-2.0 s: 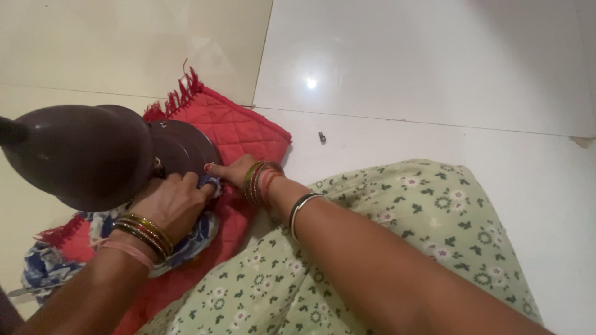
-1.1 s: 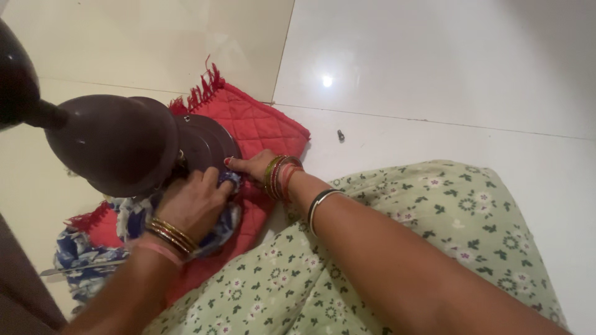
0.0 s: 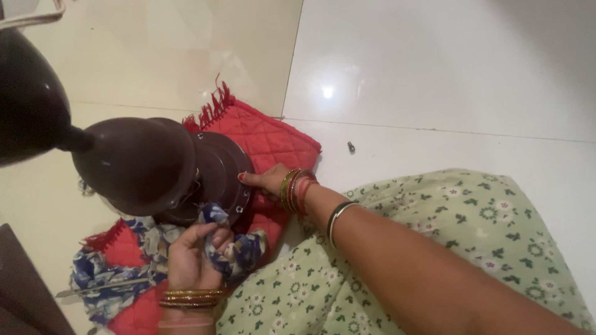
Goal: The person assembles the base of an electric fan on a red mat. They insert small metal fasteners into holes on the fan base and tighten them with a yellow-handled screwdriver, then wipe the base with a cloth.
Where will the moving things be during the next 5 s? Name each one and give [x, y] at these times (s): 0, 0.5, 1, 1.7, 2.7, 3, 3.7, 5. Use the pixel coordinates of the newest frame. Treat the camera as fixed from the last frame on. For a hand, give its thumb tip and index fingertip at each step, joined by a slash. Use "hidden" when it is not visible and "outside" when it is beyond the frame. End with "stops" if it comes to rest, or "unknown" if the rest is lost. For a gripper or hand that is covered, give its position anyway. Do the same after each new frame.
blue and white floral cloth: [156, 249] [168, 250] [176, 247] [176, 250] [170, 243] [176, 244] [163, 260] [172, 240]
left hand: [206, 219]/[214, 222] [243, 216]/[243, 202] [249, 220]/[244, 207] [249, 234]/[242, 227] [256, 220]/[237, 209] [263, 208]/[243, 195] [231, 244]/[226, 222] [265, 182]/[262, 164]
right hand: [237, 177]/[262, 194] [238, 178]/[261, 197] [237, 176]/[258, 195] [237, 178]/[262, 190] [241, 162]/[265, 176] [243, 159]/[265, 175] [240, 161]/[260, 177] [263, 167]/[257, 176]

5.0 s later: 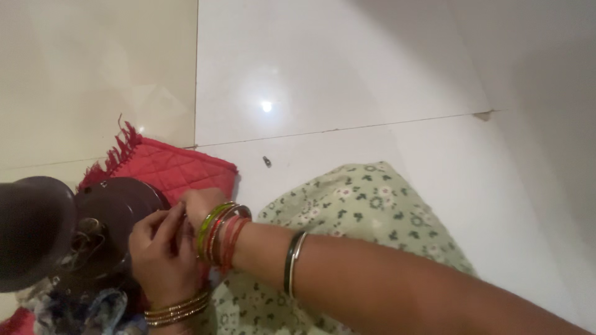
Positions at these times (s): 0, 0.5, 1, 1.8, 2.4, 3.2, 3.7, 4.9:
small metal screw: hidden [161, 213] [152, 218] [173, 234] [180, 229] [177, 229] [175, 229] hidden
left hand: [188, 223]/[181, 204] [160, 219]/[152, 209] [153, 221]/[147, 209] [165, 243]/[162, 229] [174, 238]/[176, 226] [170, 242]/[175, 229] [164, 232]/[162, 218] [170, 242]/[171, 225]
right hand: [192, 203]/[188, 214] [162, 204]/[162, 210] [158, 215]/[165, 214] [186, 180]/[188, 205] [179, 176]/[175, 203] [179, 179]/[178, 201] stops

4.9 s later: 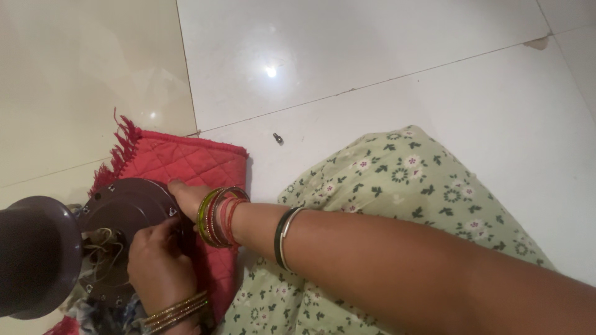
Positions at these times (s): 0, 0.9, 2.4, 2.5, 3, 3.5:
left hand: [176, 240]/[174, 223] [179, 231]/[175, 223] [168, 218]/[162, 221] stops
right hand: [171, 177]/[179, 201] [166, 181]/[176, 201] [162, 178]/[174, 196] stops

